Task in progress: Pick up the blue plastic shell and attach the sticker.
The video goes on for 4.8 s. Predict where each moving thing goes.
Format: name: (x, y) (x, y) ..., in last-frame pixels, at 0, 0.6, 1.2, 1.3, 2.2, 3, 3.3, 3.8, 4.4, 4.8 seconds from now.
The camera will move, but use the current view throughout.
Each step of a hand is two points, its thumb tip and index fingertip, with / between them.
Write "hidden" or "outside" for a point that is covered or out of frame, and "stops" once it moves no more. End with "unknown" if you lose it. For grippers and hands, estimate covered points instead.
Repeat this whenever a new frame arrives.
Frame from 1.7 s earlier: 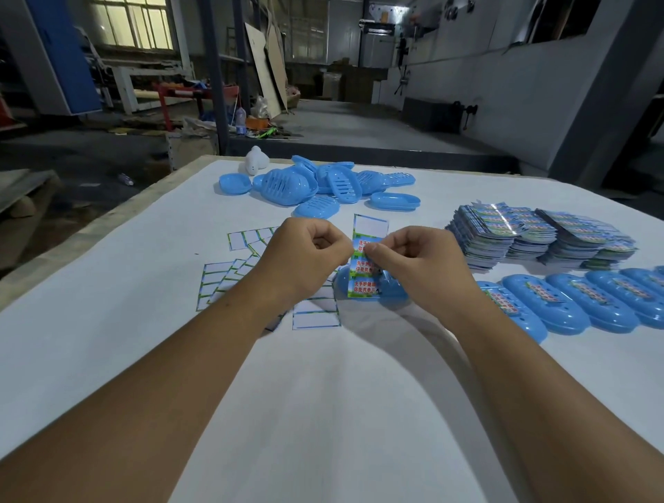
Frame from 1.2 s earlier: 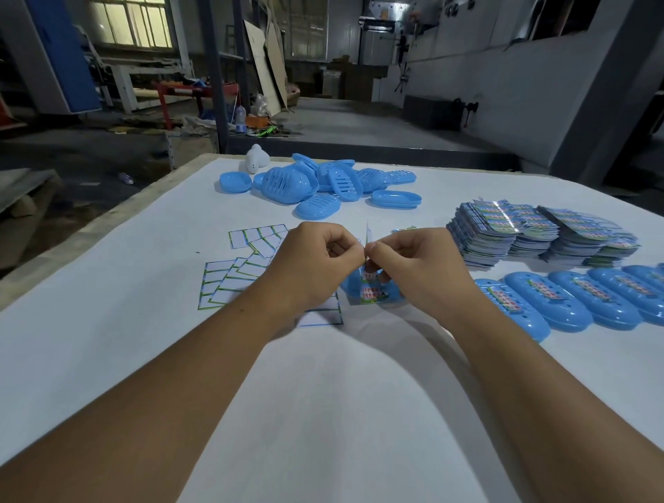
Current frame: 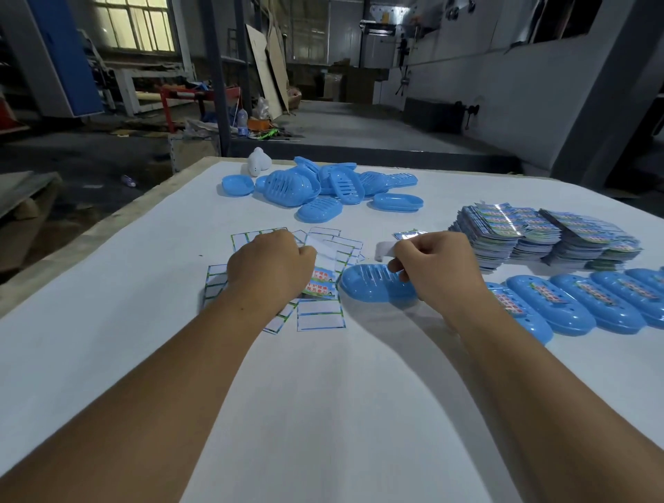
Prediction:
blue slotted plastic shell: (379, 283) (379, 283) (379, 283) (379, 283) (379, 283) (379, 283) (379, 283) (379, 283) (386, 288) (450, 327)
colorful printed sticker: (389, 249) (374, 253) (374, 250) (375, 250) (380, 249) (383, 272) (382, 272) (384, 274) (386, 277) hidden
left hand: (300, 242)/(288, 258) (372, 248)/(373, 264) (368, 240)/(363, 250) (366, 238)/(362, 249) (375, 236)/(376, 253) (370, 265)/(363, 280) (370, 266)/(361, 279) (376, 262)/(357, 276) (356, 254)/(351, 254) (359, 260)/(352, 256)
right hand: (404, 248)/(390, 268) (383, 250)/(393, 270) (387, 242)/(391, 266) (389, 243)/(396, 268) (391, 252)/(392, 269) (394, 263)/(405, 284) (393, 265)/(403, 282) (387, 261)/(408, 270) (374, 289)/(356, 255) (415, 299)/(435, 294)

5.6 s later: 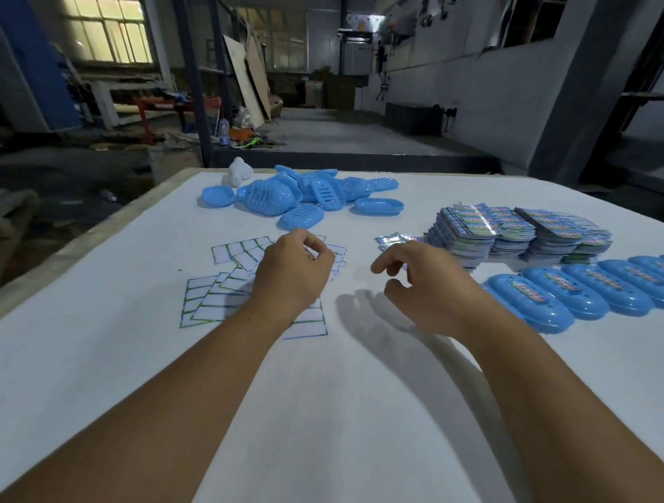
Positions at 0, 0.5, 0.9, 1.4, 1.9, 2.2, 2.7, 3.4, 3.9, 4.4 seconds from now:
blue slotted plastic shell: (301, 217) (301, 217) (306, 215) (356, 274) (353, 286) stops
sticker backing strip: hidden (296, 283) (296, 283) (296, 283) (296, 283) (296, 280) (335, 248) (351, 253) (346, 253) (347, 256)
colorful printed sticker: hidden (295, 286) (295, 286) hidden hidden hidden (330, 263) (352, 261) (345, 264) (348, 272)
left hand: (326, 246)/(321, 253) (308, 226)/(296, 208) (316, 220)/(296, 210) (358, 283)/(347, 249) (312, 281)/(278, 258) (307, 286)/(277, 251) (340, 253)/(331, 246) (331, 260)/(341, 276) (339, 259)/(347, 267) (342, 262)/(349, 270)
right hand: (392, 280)/(372, 269) (372, 271)/(357, 261) (373, 257)/(362, 246) (395, 244)/(387, 237) (389, 253)/(379, 248) (387, 253)/(376, 249) (344, 256)/(352, 245) (367, 245)/(373, 230) (345, 260)/(345, 271) (356, 265)/(360, 285)

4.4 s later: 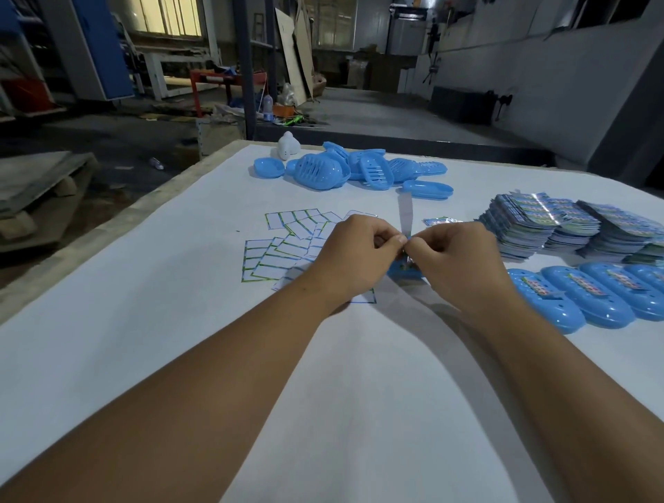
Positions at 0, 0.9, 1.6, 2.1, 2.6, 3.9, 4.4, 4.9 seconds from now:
blue slotted plastic shell: (407, 264) (407, 264) (407, 264) (407, 264) (407, 264) (407, 264) (407, 264) (430, 279)
sticker backing strip: (406, 230) (368, 231) hidden hidden hidden hidden hidden hidden
colorful printed sticker: (407, 245) (429, 231) (428, 234) (416, 235) (413, 233) hidden (405, 249) (436, 266)
left hand: (397, 237)/(403, 245) (350, 218)/(348, 241) (367, 224)/(361, 233) (416, 233)/(418, 241) (402, 226)/(404, 235) (403, 237)/(385, 236) (399, 240)/(379, 227) (377, 222)/(371, 230)
right hand: (414, 240)/(413, 260) (454, 232)/(437, 246) (445, 236)/(433, 254) (423, 236)/(423, 254) (426, 228)/(426, 246) (412, 241)/(433, 260) (406, 241)/(427, 237) (407, 273)/(420, 249)

